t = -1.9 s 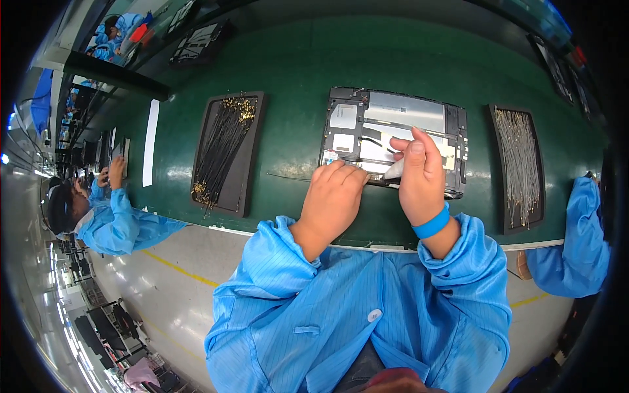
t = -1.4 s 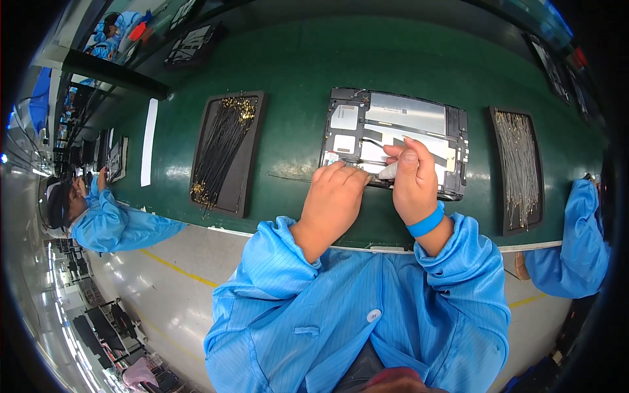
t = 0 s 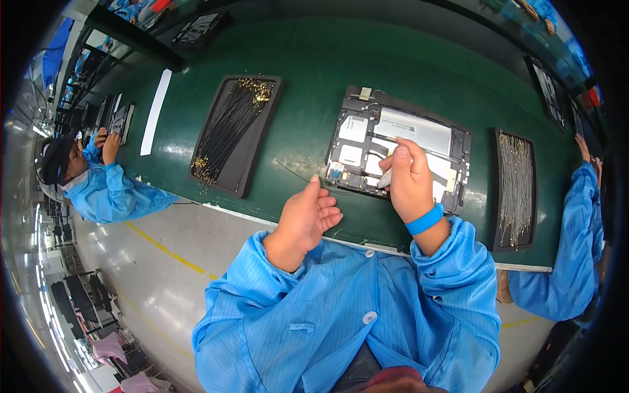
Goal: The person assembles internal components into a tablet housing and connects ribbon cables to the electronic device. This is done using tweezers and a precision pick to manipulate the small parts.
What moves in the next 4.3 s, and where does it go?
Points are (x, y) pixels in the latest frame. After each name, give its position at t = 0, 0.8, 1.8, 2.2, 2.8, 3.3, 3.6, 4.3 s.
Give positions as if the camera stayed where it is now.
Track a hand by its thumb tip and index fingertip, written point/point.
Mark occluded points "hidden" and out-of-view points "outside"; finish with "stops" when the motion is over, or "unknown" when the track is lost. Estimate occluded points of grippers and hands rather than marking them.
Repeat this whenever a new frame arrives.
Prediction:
white-handled precision pick: (386, 179) (395, 176) hidden hidden hidden hidden hidden (446, 224)
thin black coaxial cable: (310, 181) (348, 193) hidden hidden hidden hidden hidden hidden
thin grey coaxial cable: hidden hidden hidden (506, 223) (509, 236) (505, 245) (517, 242) (430, 198)
left hand: (317, 178)/(327, 190) (356, 206)/(356, 201) (327, 180)/(346, 189) (321, 176)/(346, 185) unknown
right hand: (396, 149)/(392, 142) (397, 137)/(392, 132) (463, 150)/(458, 149) (511, 227)/(510, 230) (512, 246)/(511, 249) (503, 257)/(496, 256) (516, 253)/(511, 250) (465, 193)/(459, 185)

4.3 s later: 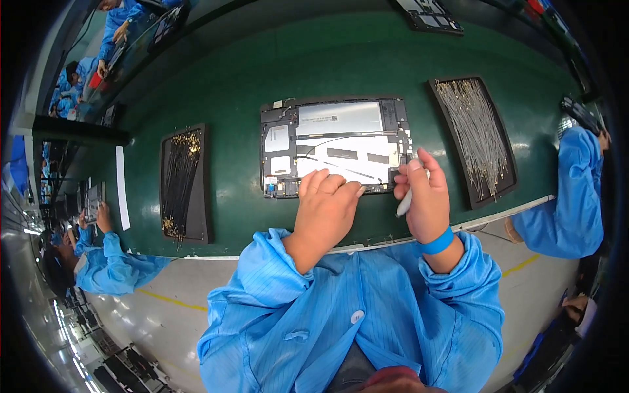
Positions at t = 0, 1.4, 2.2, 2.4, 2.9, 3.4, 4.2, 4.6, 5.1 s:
open tablet housing: (336, 145) (338, 145) (331, 146) (326, 149) (320, 143) (250, 125) (134, 59) stops
open tablet housing: (429, 14) (429, 14) (429, 14) (429, 14) (429, 14) (429, 14) (429, 14) (308, 2) (298, 6)
white-handled precision pick: (405, 202) (380, 185) (424, 182) (420, 181) (410, 181) (400, 180) (337, 55) (371, 44) (350, 43)
thin grey coaxial cable: (378, 183) (357, 174) (362, 170) (363, 168) hidden hidden hidden hidden hidden
left hand: (357, 195)/(357, 187) (354, 202)/(358, 183) (360, 192)/(357, 172) (351, 182)/(348, 168) (272, 152)/(266, 154) (244, 163)/(239, 162) (273, 162)/(261, 167) stops
right hand: (412, 165)/(408, 157) (386, 180)/(390, 163) (425, 150)/(425, 140) (413, 169)/(418, 155) (410, 165)/(413, 161) (377, 136)/(374, 151) (331, 29)/(330, 33) (371, 24)/(361, 31) (346, 21)/(345, 29)

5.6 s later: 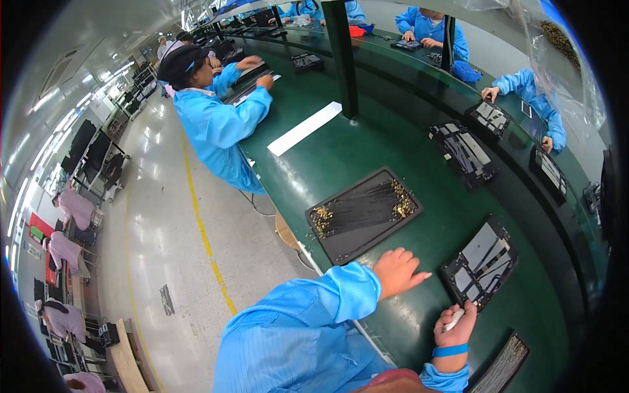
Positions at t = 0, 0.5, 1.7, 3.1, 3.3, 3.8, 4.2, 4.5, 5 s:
open tablet housing: (482, 263) (461, 288) (454, 336) (454, 336) (454, 336) (456, 339) (456, 341) stops
white-handled precision pick: (453, 320) (389, 363) hidden outside outside (446, 377) (449, 366) stops
thin black coaxial cable: hidden hidden (390, 217) (373, 331) (377, 337) (395, 327) (401, 325) stops
left hand: (425, 275)/(414, 266) (437, 302)/(443, 304) (393, 220)/(386, 221) (409, 375)/(417, 370) (404, 381)/(413, 379) (421, 354)/(429, 352) stops
right hand: (471, 299)/(462, 307) (403, 337)/(389, 340) (403, 356)/(400, 357) (424, 376)/(412, 383) (421, 377)/(405, 387) (475, 366)/(474, 354) (461, 366)/(467, 356) stops

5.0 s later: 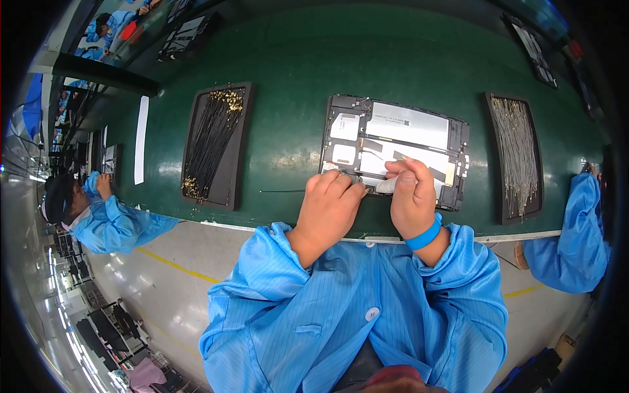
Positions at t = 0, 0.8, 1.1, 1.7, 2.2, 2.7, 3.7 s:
white-handled precision pick: (386, 186) (385, 177) (384, 175) (396, 172) (386, 178) (383, 185) hidden
thin black coaxial cable: (295, 192) (295, 185) (294, 187) (321, 169) (317, 163) (349, 193) (347, 190)
left hand: (358, 197)/(362, 189) (364, 197)/(363, 191) (363, 195)/(363, 187) (330, 164)/(340, 175) (318, 181)/(319, 179) (349, 204)/(352, 200) (350, 204)/(351, 196)
right hand: (400, 175)/(402, 160) (376, 180)/(378, 175) (390, 157)/(391, 144) (405, 158)/(403, 144) (394, 164)/(395, 147) (390, 157)/(387, 142) (368, 160)/(364, 147)

